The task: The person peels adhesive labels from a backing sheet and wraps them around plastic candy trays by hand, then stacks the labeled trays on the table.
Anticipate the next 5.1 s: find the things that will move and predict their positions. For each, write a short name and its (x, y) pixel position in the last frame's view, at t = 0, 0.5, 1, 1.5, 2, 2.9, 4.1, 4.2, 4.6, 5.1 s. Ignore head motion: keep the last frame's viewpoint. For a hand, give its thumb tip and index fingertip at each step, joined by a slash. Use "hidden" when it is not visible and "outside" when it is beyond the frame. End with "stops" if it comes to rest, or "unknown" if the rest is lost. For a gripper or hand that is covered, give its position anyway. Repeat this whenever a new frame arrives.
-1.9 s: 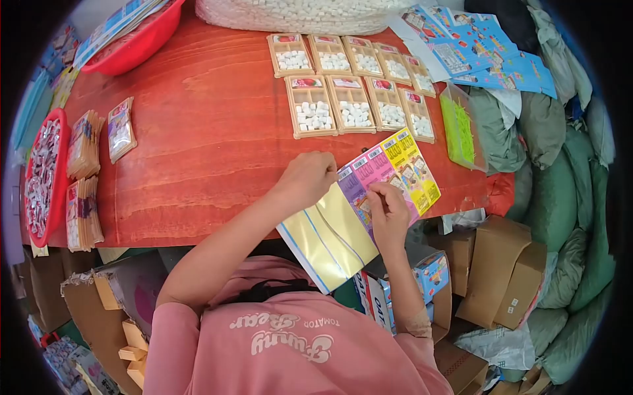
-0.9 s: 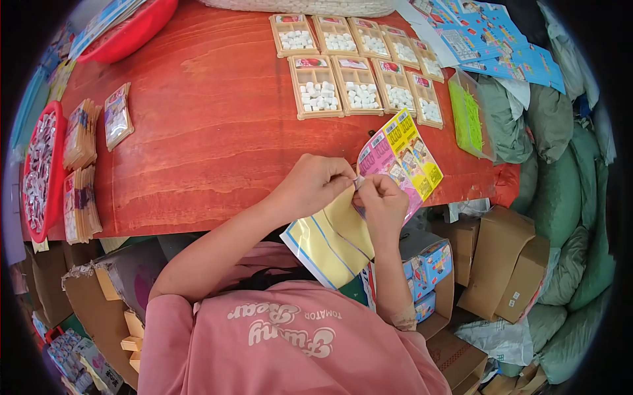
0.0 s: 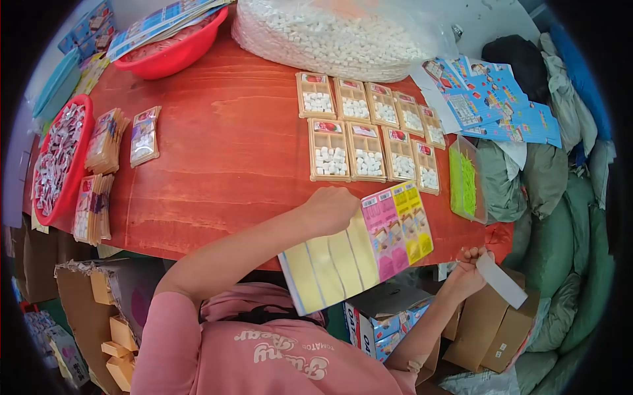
purple label: (500, 280) (389, 238) (288, 235) (225, 209) (203, 234) (179, 258) (152, 266) (159, 255) (163, 241) (159, 231)
plastic candy tray: (329, 150) (327, 149) (224, 215) (214, 222) (196, 242) (171, 272) (153, 274) (156, 269) (155, 244) (148, 233)
left hand: (348, 215)/(343, 211) (348, 180)/(348, 146) (252, 255)/(237, 208) (194, 220)/(182, 197) (180, 242)/(169, 233) (162, 271)/(173, 265) (158, 268)/(173, 269) (157, 267)/(171, 264) (149, 251)/(158, 244) (139, 233)/(151, 228)
right hand: (486, 254)/(484, 253) (443, 222)/(440, 222) (330, 191)/(337, 181) (255, 188)/(266, 180) (225, 223)/(237, 209) (188, 241)/(197, 237) (159, 265)/(165, 254) (158, 253)/(166, 244) (167, 253)/(170, 239) (166, 240)/(167, 232)

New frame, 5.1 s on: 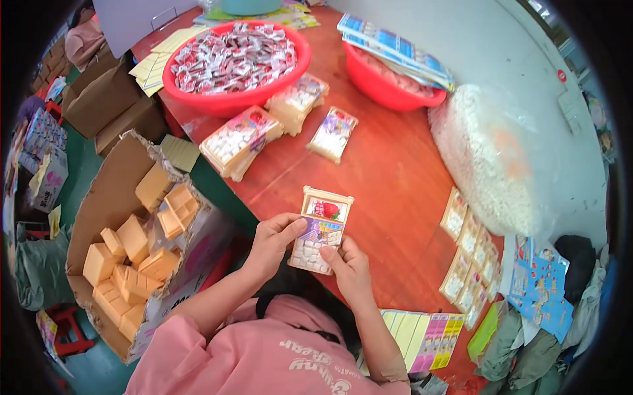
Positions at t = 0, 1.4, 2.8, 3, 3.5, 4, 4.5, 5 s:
purple label: (321, 233) (346, 194) (328, 221) (331, 220) (331, 220) (327, 212) (349, 144) (337, 129)
plastic candy tray: (320, 231) (344, 200) (332, 225) (333, 224) (334, 225) (332, 205) (348, 142) (335, 130)
left hand: (305, 220)/(311, 223) (314, 182)/(323, 180) (338, 220)/(341, 203) (339, 219)/(340, 200) (346, 229)/(339, 201) (336, 217)/(332, 195) (315, 192)/(320, 159) (313, 218)/(319, 203)
right hand: (325, 247)/(323, 237) (346, 213)/(333, 205) (353, 220)/(355, 215) (356, 217)/(359, 215) (347, 216)/(358, 209) (389, 192)/(367, 204) (357, 151)/(353, 146) (342, 133)/(342, 136)

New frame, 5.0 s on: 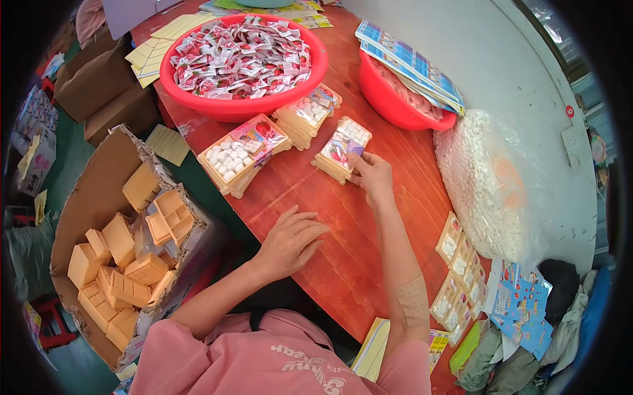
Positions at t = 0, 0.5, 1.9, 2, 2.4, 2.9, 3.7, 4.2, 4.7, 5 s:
yellow label backing sheet: (380, 351) (380, 351) (392, 356) (392, 356) (394, 355) (396, 358) (422, 362) (411, 364) stops
pink label: hidden hidden (418, 354) (417, 354) (416, 345) (418, 343) (434, 384) (468, 388) (431, 363) (440, 369)
plastic candy tray: (449, 237) (449, 237) (449, 237) (449, 237) (449, 237) (449, 237) (449, 237) (449, 237) (451, 239) (434, 247)
left hand: (318, 243)/(325, 229) (393, 309)/(396, 294) (414, 341)/(414, 340) (415, 341)/(415, 340) (417, 337)/(415, 335) (419, 337)/(416, 334) (422, 340)/(418, 335) (420, 345)/(418, 337) (455, 256)/(466, 241) (434, 269)/(446, 251)
right hand: (352, 153)/(351, 154) (425, 278)/(424, 272) (416, 345)/(414, 344) (416, 343)/(413, 343) (420, 346)/(419, 344) (426, 348)/(422, 345) (457, 394)/(458, 391) outside/(487, 393) (469, 365)/(470, 364) (476, 360)/(478, 357)

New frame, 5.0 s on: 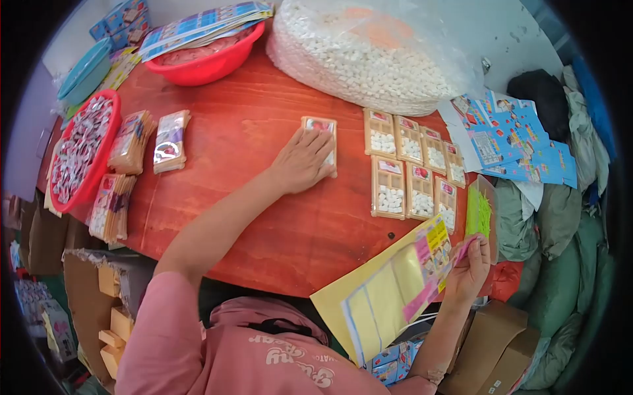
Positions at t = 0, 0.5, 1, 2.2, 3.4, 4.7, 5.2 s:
pink label: (440, 275) (290, 241) (222, 231) (187, 272) (188, 276) (162, 245) (155, 132)
plastic candy tray: (318, 147) (222, 245) (205, 252) (190, 277) (183, 282) (167, 250) (157, 140)
left hand: (331, 169)/(332, 141) (252, 276)/(230, 233) (203, 247)/(196, 218) (176, 272)/(172, 272) (175, 280)/(179, 279) (155, 241)/(164, 237) (163, 214)/(166, 203)
right hand: (473, 243)/(474, 238) (323, 206)/(326, 194) (270, 195)/(276, 183) (209, 257)/(216, 255) (210, 255)/(218, 253) (179, 253)/(180, 235) (169, 130)/(176, 126)

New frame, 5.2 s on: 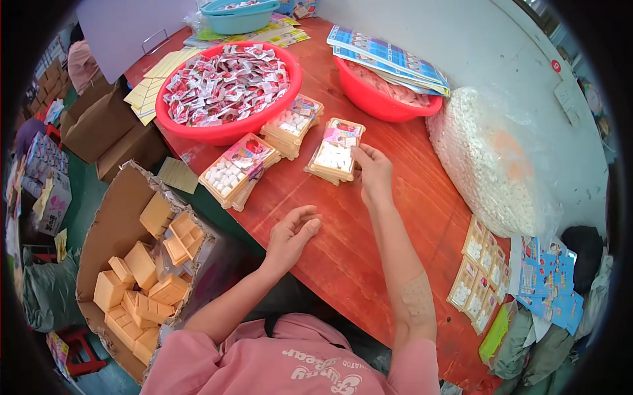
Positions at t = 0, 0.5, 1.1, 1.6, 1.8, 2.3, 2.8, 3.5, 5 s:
yellow label backing sheet: hidden hidden (325, 357) (325, 357) (325, 357) (325, 357) (325, 357) (336, 356) (388, 303)
left hand: (315, 221)/(314, 209) (314, 225)/(314, 213) (400, 368)/(431, 366) (440, 377)/(460, 382) (449, 375)/(460, 379) (448, 369)/(463, 373) (441, 365)/(463, 365) (441, 369)/(465, 370) (338, 240)/(344, 245)
right hand: (354, 149)/(354, 146) (347, 161)/(345, 167) (367, 390)/(358, 389) (334, 367)/(333, 368) (336, 362)/(340, 363) (335, 353)/(335, 352) (331, 348)/(335, 352) (344, 356)/(341, 356) (326, 333)/(334, 331)

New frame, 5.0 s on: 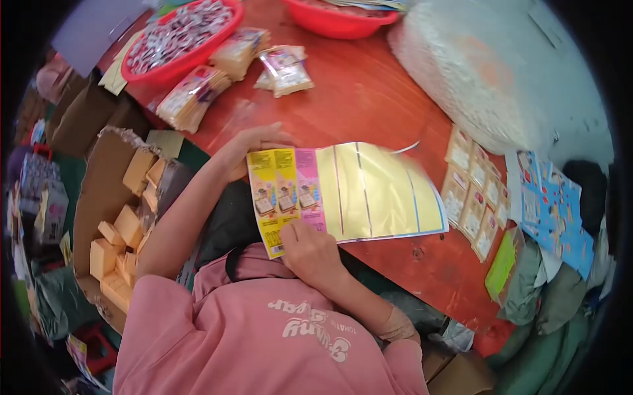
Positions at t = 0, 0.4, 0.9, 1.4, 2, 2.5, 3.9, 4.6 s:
yellow label backing sheet: (346, 195) (309, 194) (320, 199) (368, 144) (332, 193) (330, 203) (377, 240) (370, 240)
pink label: (310, 192) (305, 197) (317, 203) (389, 123) (371, 193) (374, 167) (467, 298) (455, 225)
plastic candy tray: (454, 196) (454, 196) (454, 196) (454, 196) (454, 196) (454, 196) (454, 196) (398, 160)
left hand: (281, 132)/(294, 142) (292, 158)/(302, 145) (306, 160)/(319, 147) (313, 108)/(328, 102) (354, 157)/(349, 155) (360, 170)/(355, 172) (418, 221)/(410, 207) (407, 187)/(421, 161)
right hand: (287, 243)/(292, 238) (316, 168)/(320, 162) (333, 154)/(339, 148) (434, 145)/(427, 150) (404, 189)/(404, 190) (370, 172)/(372, 171) (488, 268)/(488, 270) (484, 225)/(483, 224)

